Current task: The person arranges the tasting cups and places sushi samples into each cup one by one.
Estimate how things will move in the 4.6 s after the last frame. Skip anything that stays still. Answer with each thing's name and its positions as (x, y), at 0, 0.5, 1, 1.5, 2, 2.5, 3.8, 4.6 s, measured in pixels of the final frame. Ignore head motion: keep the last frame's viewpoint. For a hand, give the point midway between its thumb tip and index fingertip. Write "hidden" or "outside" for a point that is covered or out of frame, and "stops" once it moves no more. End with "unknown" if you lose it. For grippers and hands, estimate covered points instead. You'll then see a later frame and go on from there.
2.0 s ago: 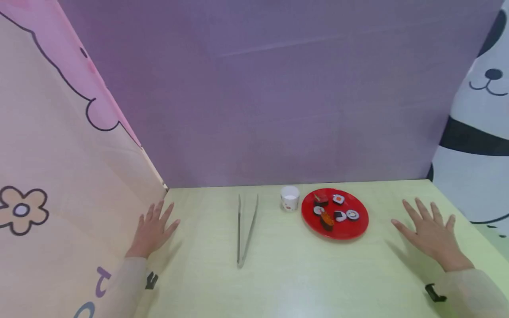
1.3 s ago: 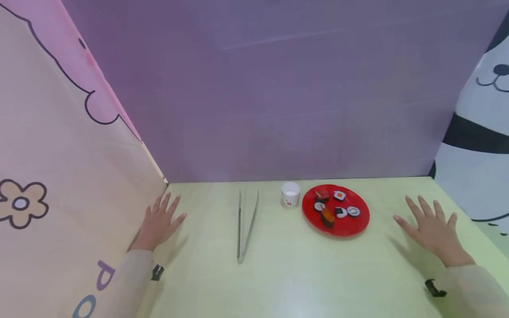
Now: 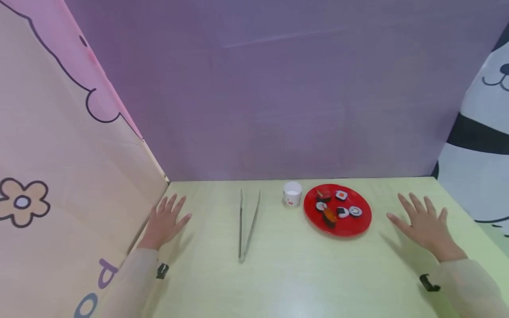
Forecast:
white patterned paper cup: (293, 194) (293, 194) (293, 194) (293, 194) (293, 194) (293, 194) (294, 191) (291, 182)
right hand: (395, 203) (374, 203) (348, 201) (324, 197) (302, 192) (293, 190) stops

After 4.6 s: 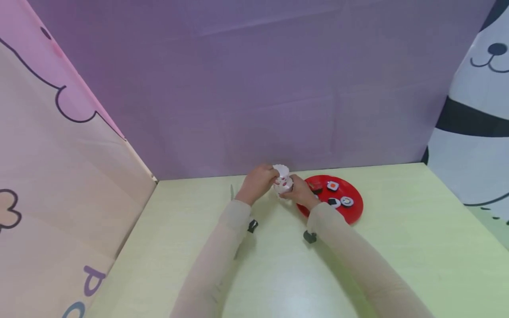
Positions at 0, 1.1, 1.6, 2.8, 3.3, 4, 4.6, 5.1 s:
white patterned paper cup: (281, 176) (264, 187) (265, 190) hidden hidden hidden hidden hidden
left hand: (279, 178) (264, 187) (266, 192) (284, 190) (285, 193) (285, 190) (284, 188) (284, 185)

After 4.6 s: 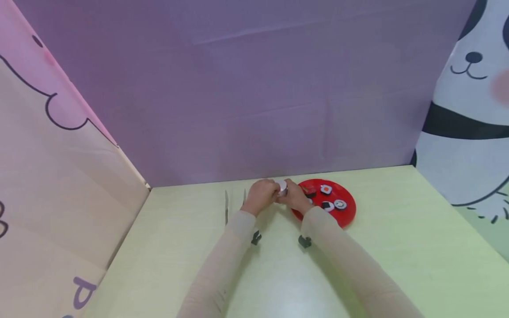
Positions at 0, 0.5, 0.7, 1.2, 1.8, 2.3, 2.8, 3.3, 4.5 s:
white patterned paper cup: (280, 188) (279, 186) (279, 184) (271, 179) (262, 186) (262, 197) (262, 208) (262, 210) (262, 213)
left hand: (278, 192) (279, 189) (278, 187) (272, 184) (266, 189) (266, 201) (264, 211) (263, 213) (274, 196)

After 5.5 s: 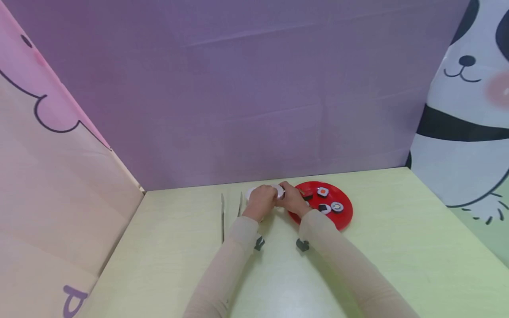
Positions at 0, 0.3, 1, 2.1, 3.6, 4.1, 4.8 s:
white patterned paper cup: (278, 193) (278, 193) (273, 186) (272, 201) (278, 221) stops
left hand: (276, 199) (275, 199) (271, 191) (269, 205) (275, 224) stops

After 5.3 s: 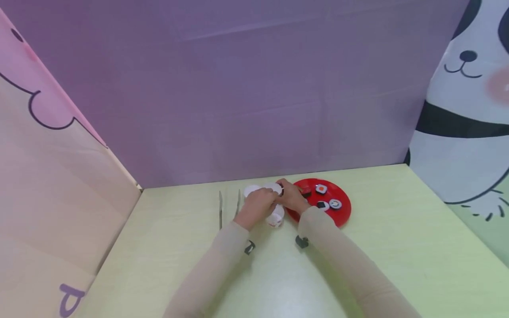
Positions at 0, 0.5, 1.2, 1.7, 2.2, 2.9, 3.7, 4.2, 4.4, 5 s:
white patterned paper cup: (274, 191) (274, 191) (274, 191) (274, 191) (275, 188) (273, 184) (269, 186) (264, 196) (262, 202) (253, 215)
left hand: (276, 203) (277, 194) (277, 193) (276, 193) (275, 192) (273, 190) (270, 192) (264, 203) (262, 208) (255, 221)

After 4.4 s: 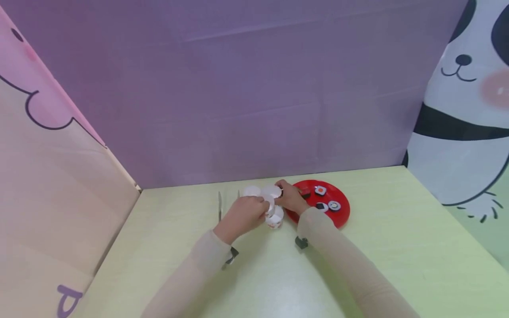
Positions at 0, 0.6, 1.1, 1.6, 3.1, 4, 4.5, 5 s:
white patterned paper cup: (266, 206) (256, 219) (256, 227) (254, 229) stops
left hand: (264, 212) (257, 225) (255, 233) (255, 232) (271, 199) (270, 199) (270, 198) (269, 191)

